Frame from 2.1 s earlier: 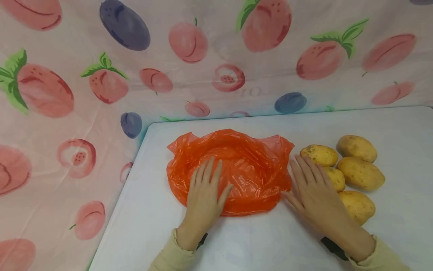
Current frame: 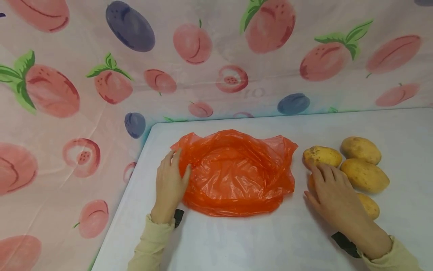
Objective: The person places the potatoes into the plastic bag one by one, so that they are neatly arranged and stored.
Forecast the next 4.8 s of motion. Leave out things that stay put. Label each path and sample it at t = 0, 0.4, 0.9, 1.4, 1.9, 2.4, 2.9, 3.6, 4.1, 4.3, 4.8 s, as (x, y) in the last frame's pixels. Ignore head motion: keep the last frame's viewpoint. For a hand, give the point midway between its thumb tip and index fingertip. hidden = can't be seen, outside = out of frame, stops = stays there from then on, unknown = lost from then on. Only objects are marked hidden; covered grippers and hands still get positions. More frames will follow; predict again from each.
small yellow potato: (326, 181) (326, 181) (327, 181) (326, 180) (327, 179) (326, 176) (322, 170) (309, 156) (297, 152) (293, 152) (281, 150)
left hand: (187, 157) (184, 158) (185, 159) (185, 160) (186, 162) (186, 163) (186, 163) (187, 165) (189, 167) stops
right hand: (308, 180) (311, 181) (313, 183) (312, 183) (312, 182) (310, 178) (307, 171) (294, 158) (283, 154) (278, 153) (268, 151)

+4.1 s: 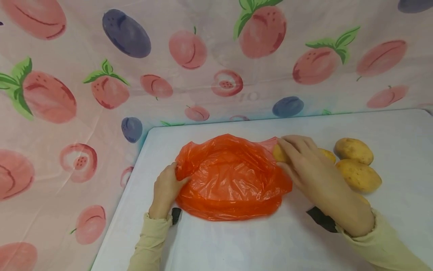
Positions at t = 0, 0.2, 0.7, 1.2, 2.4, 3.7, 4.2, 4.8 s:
small yellow potato: (291, 153) (287, 152) (275, 151) (261, 150) (239, 151) (226, 157) (225, 156) (224, 153)
right hand: (278, 155) (274, 155) (263, 153) (251, 151) (229, 154) (217, 160) (215, 157) (214, 153)

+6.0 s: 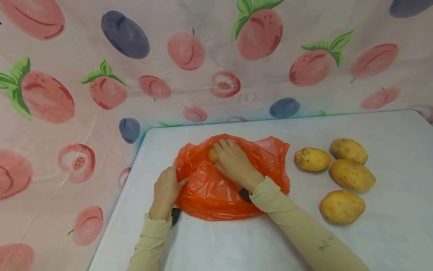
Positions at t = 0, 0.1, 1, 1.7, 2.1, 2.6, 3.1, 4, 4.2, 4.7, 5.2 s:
right hand: (215, 155) (215, 155) (224, 157) (238, 161) (243, 163) (248, 166) (257, 169) (273, 172) (278, 172) (287, 174) (291, 175)

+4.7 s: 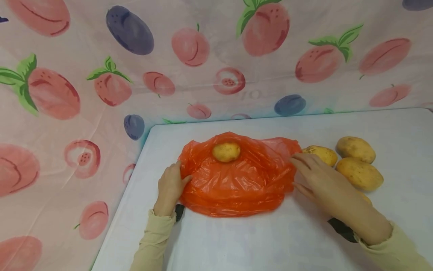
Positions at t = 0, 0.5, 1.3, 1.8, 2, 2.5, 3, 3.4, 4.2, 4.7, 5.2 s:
plump yellow potato: (351, 205) (351, 205) (351, 205) (351, 205) (351, 205) (351, 205) (351, 205) (349, 207) (345, 201) (339, 193) (330, 186)
right hand: (292, 172) (296, 173) (307, 181) (311, 192) (313, 196) (318, 204) (324, 211) (330, 213) (327, 207) (320, 198) (312, 189)

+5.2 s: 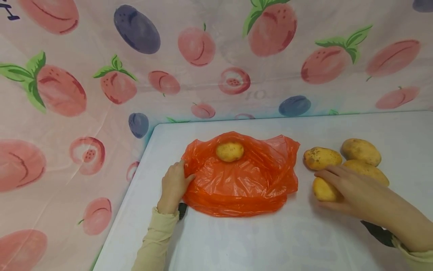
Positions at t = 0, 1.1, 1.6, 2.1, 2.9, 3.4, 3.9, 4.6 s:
plump yellow potato: (335, 188) (309, 177) (293, 174) (279, 173) (259, 173) (247, 172) (239, 168) (228, 165)
right hand: (316, 191) (289, 182) (276, 177) (264, 178) (246, 176) (234, 178) (226, 172) (217, 170)

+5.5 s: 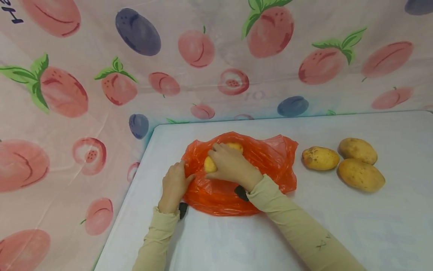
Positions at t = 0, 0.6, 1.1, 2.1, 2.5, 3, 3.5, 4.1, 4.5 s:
right hand: (208, 167) (205, 167) (205, 167) (203, 165) (203, 165) (206, 164) (213, 164) (223, 163) (231, 165)

